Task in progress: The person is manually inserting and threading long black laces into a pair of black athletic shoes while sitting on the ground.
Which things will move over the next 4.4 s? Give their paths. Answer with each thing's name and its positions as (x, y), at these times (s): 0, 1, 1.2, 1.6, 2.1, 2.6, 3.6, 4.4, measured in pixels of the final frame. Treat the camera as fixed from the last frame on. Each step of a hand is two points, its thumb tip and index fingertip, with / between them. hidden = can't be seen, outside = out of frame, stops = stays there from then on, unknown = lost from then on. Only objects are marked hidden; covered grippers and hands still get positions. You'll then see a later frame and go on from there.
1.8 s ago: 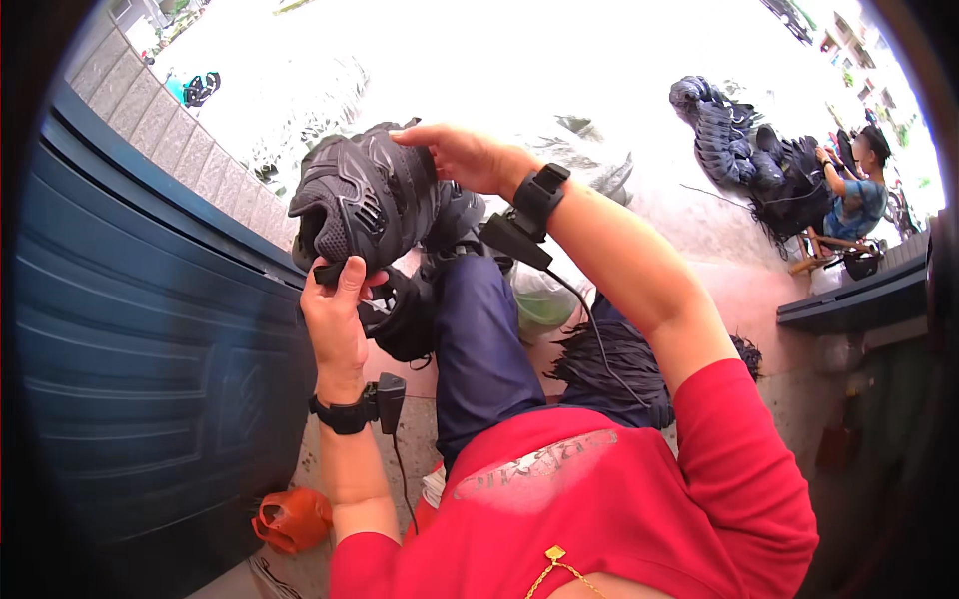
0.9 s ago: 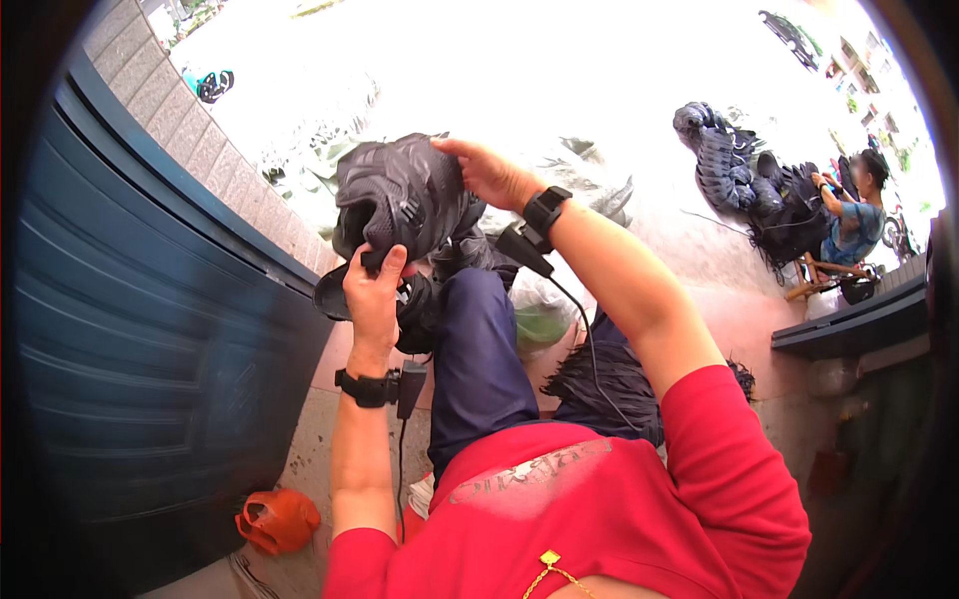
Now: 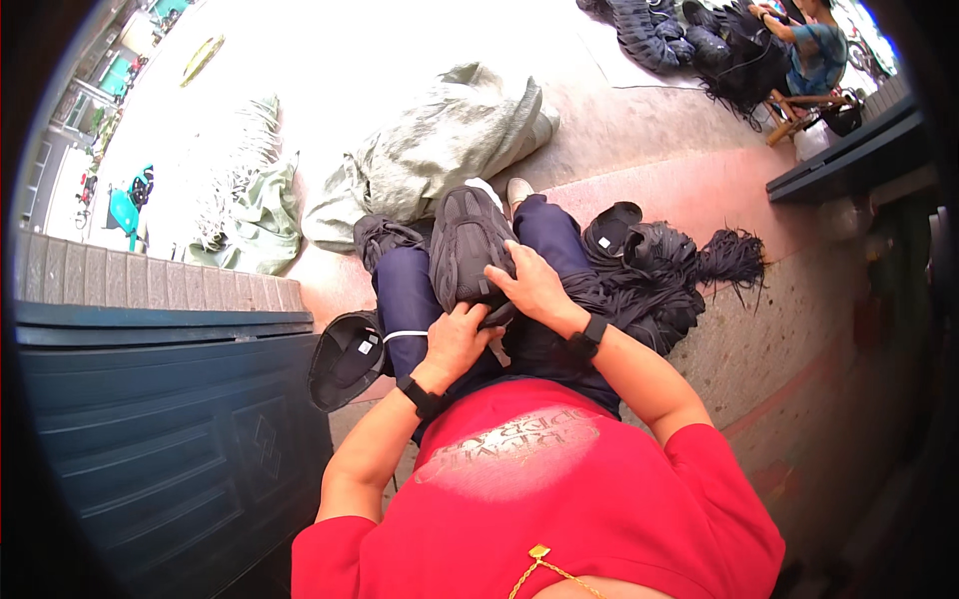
long black shoelace: hidden hidden hidden hidden (532, 287) (581, 134) (472, 244) (466, 248)
left hand: (498, 333)/(486, 313) (456, 303)/(448, 297) (457, 297)/(450, 292) (471, 286)/(472, 282) (525, 294)/(524, 287) (516, 175)/(524, 187) (465, 258)/(456, 242) (465, 261)/(457, 243)
right hand: (493, 270)/(511, 243) (494, 296)/(505, 265) (495, 292)/(505, 268) (569, 280)/(568, 275) (550, 292)/(550, 285) (657, 111)/(654, 100) (490, 239)/(489, 241) (477, 240)/(481, 242)

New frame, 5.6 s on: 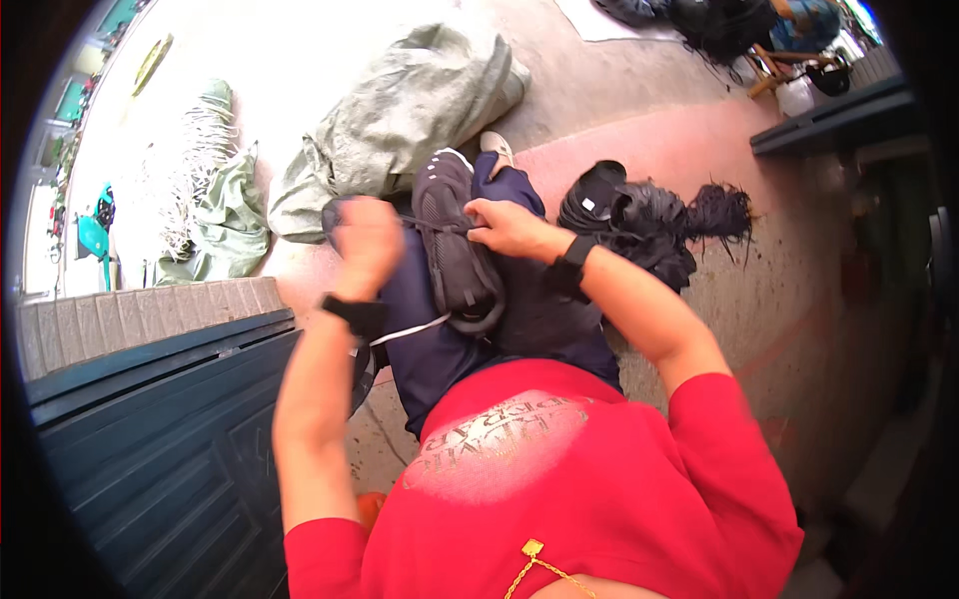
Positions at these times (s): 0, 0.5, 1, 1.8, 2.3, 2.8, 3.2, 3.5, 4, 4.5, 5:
stack of black shoe uppers: (454, 240) (505, 237) (505, 237) (456, 243) (460, 240) (460, 247) (455, 239) (465, 243) (462, 242) (449, 213) (450, 245)
long black shoelace: (435, 228) (480, 218) (535, 228) (461, 229) (460, 223) (452, 224) (448, 226) (464, 223) (453, 224) (432, 244) (428, 236)
right hand: (473, 234)/(469, 212) (766, 178)/(759, 172) (895, 188)/(896, 173) (485, 237)/(482, 238) (481, 230)/(482, 227) (470, 224)/(469, 219) (467, 232)/(475, 225) (471, 239)/(477, 230) (465, 239)/(465, 231) (450, 303)/(445, 299) (439, 237)/(446, 225)

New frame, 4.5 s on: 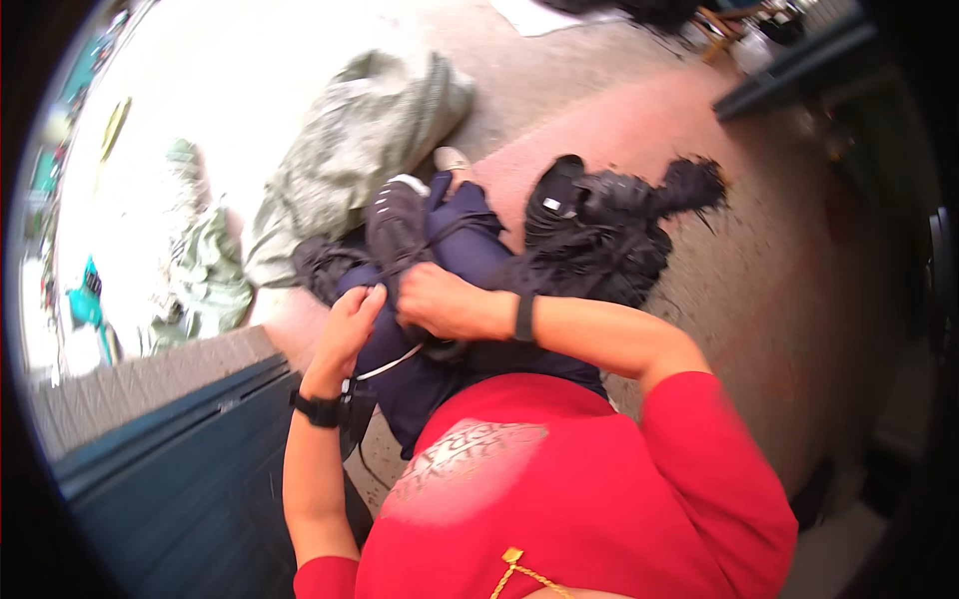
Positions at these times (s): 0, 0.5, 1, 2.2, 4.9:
stack of black shoe uppers: (402, 247) (414, 274) (420, 276) (414, 262) (422, 270)
long black shoelace: (393, 279) (391, 269) (401, 251) (416, 253) hidden
left hand: (377, 292)/(381, 309) (384, 282)/(386, 282) (389, 266)/(389, 265) (404, 294)/(402, 275) (386, 244)/(389, 231)
right hand: (418, 333)/(414, 329) (401, 268)/(406, 256) (405, 251)/(411, 244) (436, 299)/(443, 296) unknown

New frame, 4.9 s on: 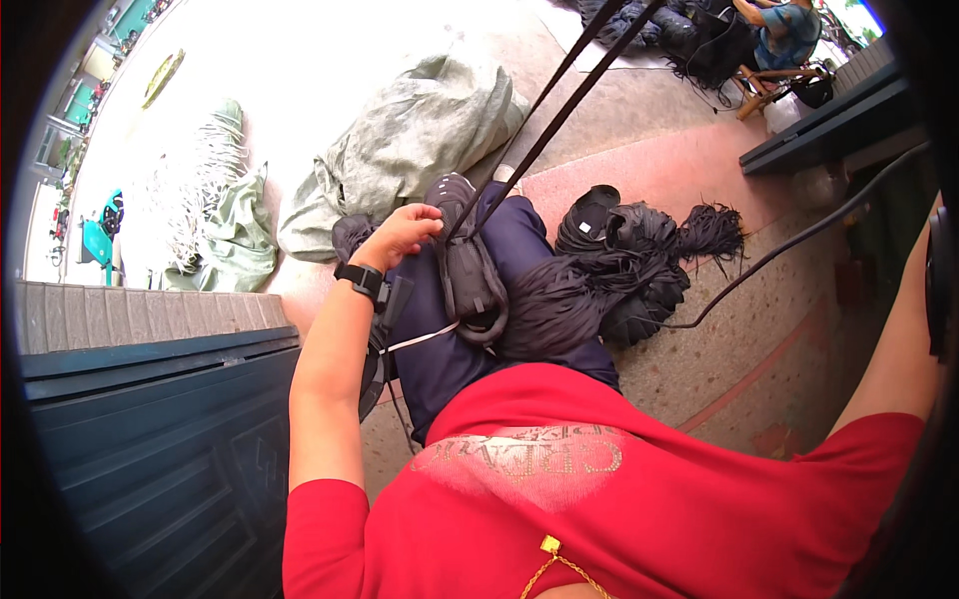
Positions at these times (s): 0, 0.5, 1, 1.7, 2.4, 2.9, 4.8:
long black shoelace: hidden (524, 182) (462, 233) (454, 244) (453, 244) (457, 245) (464, 238)
left hand: (438, 226)/(441, 216) (453, 224)/(464, 215) (72, 300)/(74, 318) (427, 256)/(432, 256) (430, 256)/(428, 258) (439, 251)/(430, 252) (425, 242)/(430, 234)

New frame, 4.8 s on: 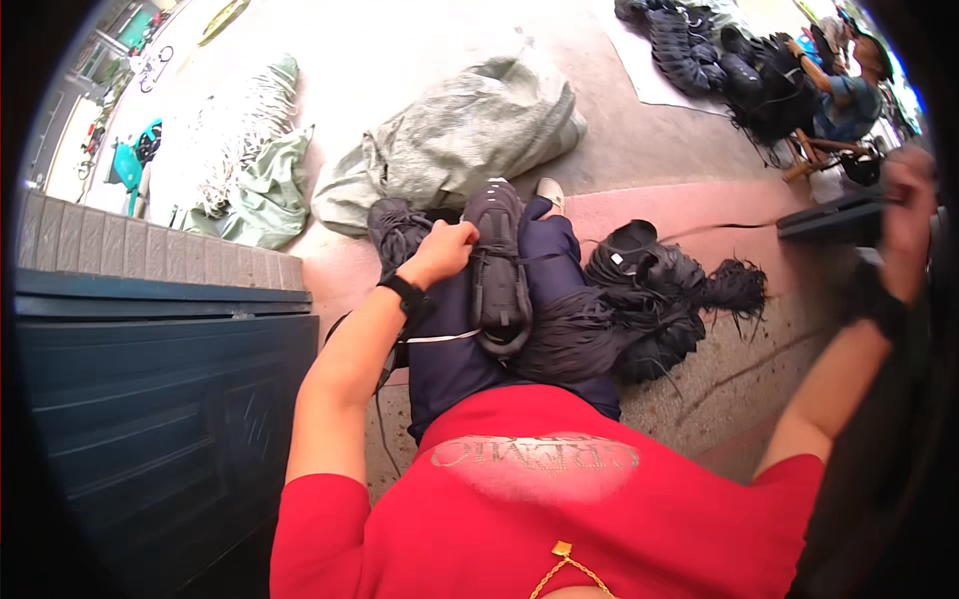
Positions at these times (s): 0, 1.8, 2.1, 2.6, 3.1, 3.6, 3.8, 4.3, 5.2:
left hand: (463, 247)/(470, 241) (154, 192)/(151, 205) (246, 203)/(244, 212) (478, 271)/(479, 272) (470, 275)/(467, 272) (462, 273)/(460, 273) (464, 279)/(466, 277) (476, 288)/(469, 273) (515, 223)/(508, 217)

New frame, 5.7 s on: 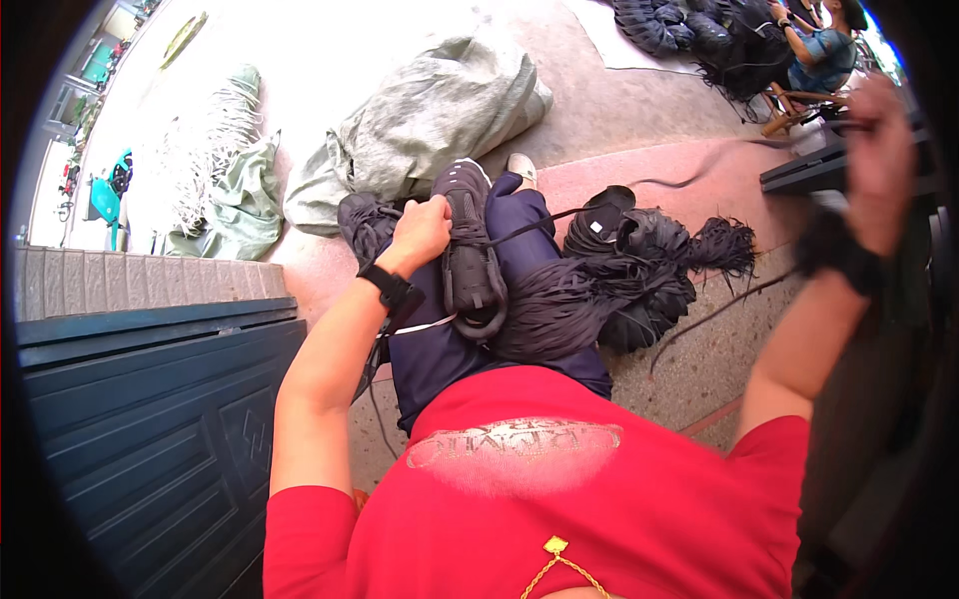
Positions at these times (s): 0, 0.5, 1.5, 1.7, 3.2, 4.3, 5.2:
stack of black shoe uppers: (470, 247) (459, 239) (468, 276) (468, 276) (463, 250) (470, 256) (474, 261)
long black shoelace: (517, 232) (448, 244) (534, 210) (469, 238) (463, 244) (476, 244) (565, 224)
left hand: (446, 225)/(446, 215) (438, 249)/(437, 227) (496, 237)/(504, 223) (220, 152)/(216, 172) (431, 262)/(426, 263) (464, 224)/(462, 209) (480, 217)/(477, 200)
right hand: (880, 103)/(875, 98) (454, 260)/(459, 258) unknown

